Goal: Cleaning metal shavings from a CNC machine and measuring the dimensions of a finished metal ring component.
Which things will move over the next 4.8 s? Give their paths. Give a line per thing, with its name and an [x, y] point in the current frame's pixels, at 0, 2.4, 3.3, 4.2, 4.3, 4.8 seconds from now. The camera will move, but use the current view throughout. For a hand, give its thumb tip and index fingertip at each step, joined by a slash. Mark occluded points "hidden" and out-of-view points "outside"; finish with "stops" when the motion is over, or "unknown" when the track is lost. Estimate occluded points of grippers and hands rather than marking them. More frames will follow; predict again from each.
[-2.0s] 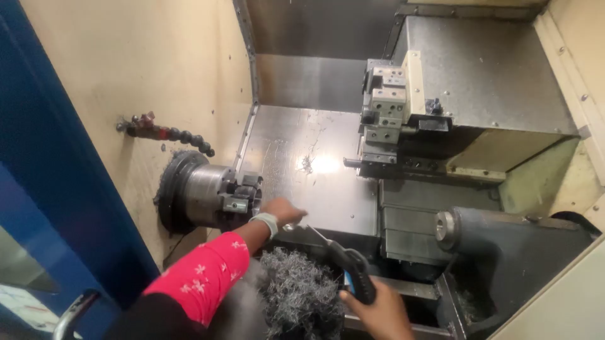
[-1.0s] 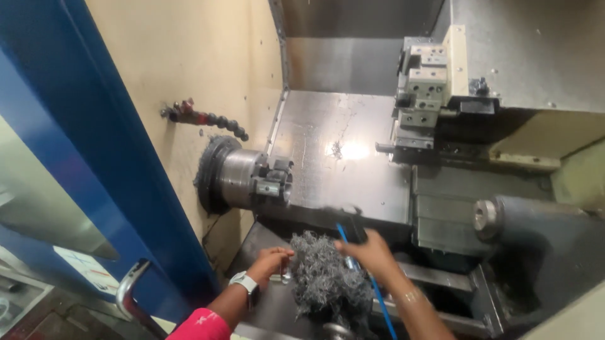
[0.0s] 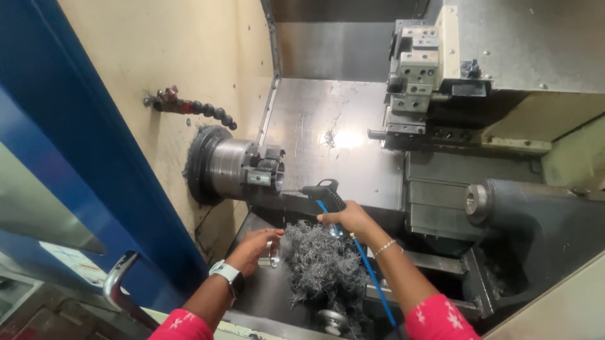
black air blow gun with blue hose: [326, 196] [25, 313] [149, 264] [154, 262] [154, 262] [130, 264]
shiny metal ring: [270, 255] [88, 292] [96, 264] [98, 262] [100, 262] [74, 263]
shiny metal ring: [336, 229] [291, 176] [292, 169] [289, 168] [287, 166] [284, 168]
left hand: [278, 235]/[281, 233] [139, 308]/[108, 270] [180, 271]/[159, 241] [181, 271]/[171, 247] [180, 270]/[167, 246] [167, 271]/[151, 244]
right hand: [319, 221]/[327, 220] [300, 168]/[297, 171] [295, 165]/[294, 167] [299, 169]/[300, 170] [297, 170]/[301, 170] [286, 176]/[294, 169]

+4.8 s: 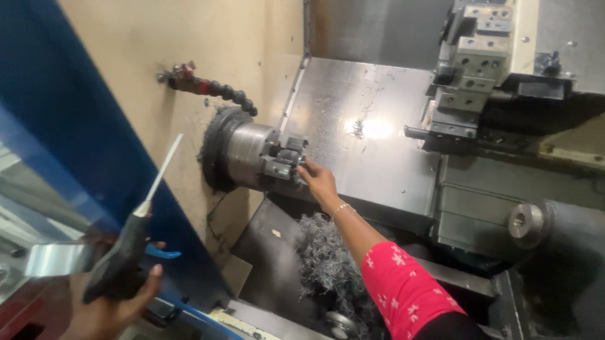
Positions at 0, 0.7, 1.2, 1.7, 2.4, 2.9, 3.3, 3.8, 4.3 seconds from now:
black air blow gun with blue hose: [121, 263] [100, 271] [125, 276] [131, 282] [148, 280] [166, 285] [162, 287] [173, 259] [320, 268]
shiny metal ring: [57, 260] [64, 271] [69, 280] [78, 291] [96, 286] [115, 286] [109, 290] [123, 266] [264, 266]
shiny metal ring: [301, 168] [298, 164] [284, 177] [287, 180] [288, 182] [278, 178] [247, 203] [247, 203] hidden
blue sliding machine door with window: [52, 175] [52, 175] [52, 175] [59, 184] [55, 170] [38, 154] [17, 137] [167, 187] [218, 192]
left hand: [163, 272]/[147, 241] [118, 277]/[102, 243] [168, 287]/[155, 254] [174, 297]/[153, 260] [188, 296]/[174, 262] [203, 304]/[188, 265] [195, 309]/[179, 267] [214, 287]/[197, 247] [340, 299]/[323, 272]
right hand: [298, 169]/[307, 161] [290, 175]/[300, 167] [287, 176]/[295, 169] [288, 177]/[295, 171] [290, 175]/[298, 169] [283, 170]/[292, 165] [297, 193]/[302, 188] outside outside

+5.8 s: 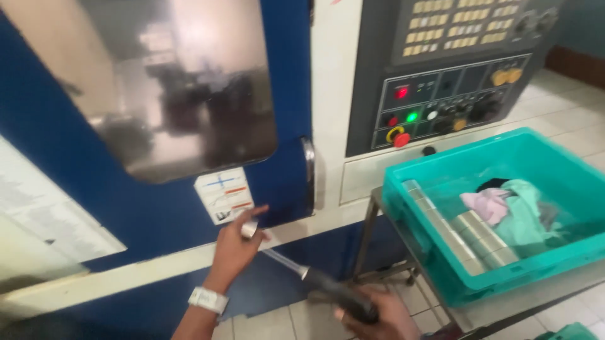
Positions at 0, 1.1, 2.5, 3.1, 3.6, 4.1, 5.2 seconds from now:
black air blow gun with blue hose: [338, 293] [335, 280] [325, 272] [320, 295] [337, 279] [352, 284] hidden
shiny metal ring: [250, 229] [250, 244] [233, 266] [238, 274] [245, 270] [250, 265] outside
left hand: [258, 233]/[263, 207] [243, 235]/[254, 221] [230, 260]/[239, 243] [238, 268]/[243, 254] [240, 269]/[249, 251] [250, 267]/[255, 251] outside
right hand: [341, 311]/[345, 299] [328, 299]/[337, 292] [326, 301]/[342, 307] [327, 315]/[336, 313] [333, 306]/[349, 313] [351, 311]/[367, 314] unknown

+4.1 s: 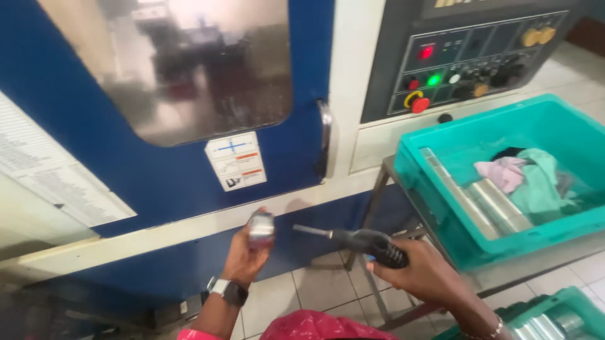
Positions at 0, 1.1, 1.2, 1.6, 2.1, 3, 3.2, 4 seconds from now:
shiny metal ring: [262, 228] outside outside outside outside outside outside outside
left hand: [262, 230]/[267, 214] outside outside outside outside outside outside outside

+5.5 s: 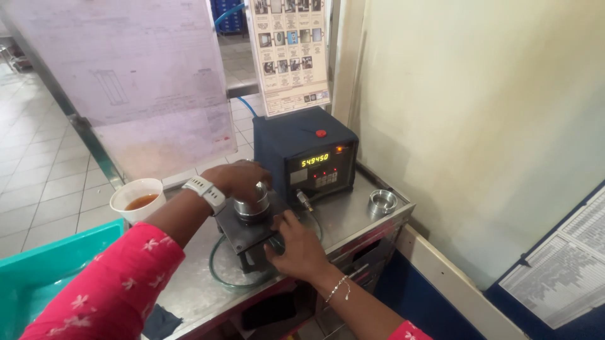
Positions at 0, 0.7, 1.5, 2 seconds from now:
shiny metal ring: [251, 201] [259, 202] [193, 234] [193, 244]
left hand: [257, 204]/[262, 191] [269, 208]/[261, 193] [200, 248]/[201, 223] [226, 256]/[231, 232]
right hand: [267, 247]/[273, 226] [273, 247]/[276, 226] [269, 248]/[273, 225] outside

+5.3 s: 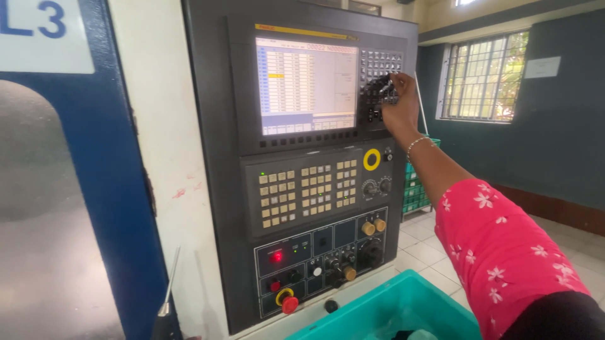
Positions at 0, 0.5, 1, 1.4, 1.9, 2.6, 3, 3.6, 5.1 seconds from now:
black air blow gun with blue hose: hidden hidden [177, 339] [170, 333] [170, 334] [171, 330] [170, 309] outside [155, 288]
shiny metal ring: hidden hidden hidden hidden hidden hidden outside [382, 339] [189, 296]
blue sliding machine door with window: [61, 198] [61, 198] [61, 198] [61, 198] [61, 198] [61, 198] [61, 198] outside outside
right hand: [385, 104]/[396, 77] [351, 138]/[345, 112] [319, 178]/[312, 137] [318, 171]/[315, 129] [319, 182]/[316, 131] [366, 318]/[356, 309] outside outside/[378, 326] [190, 291]/[184, 301]

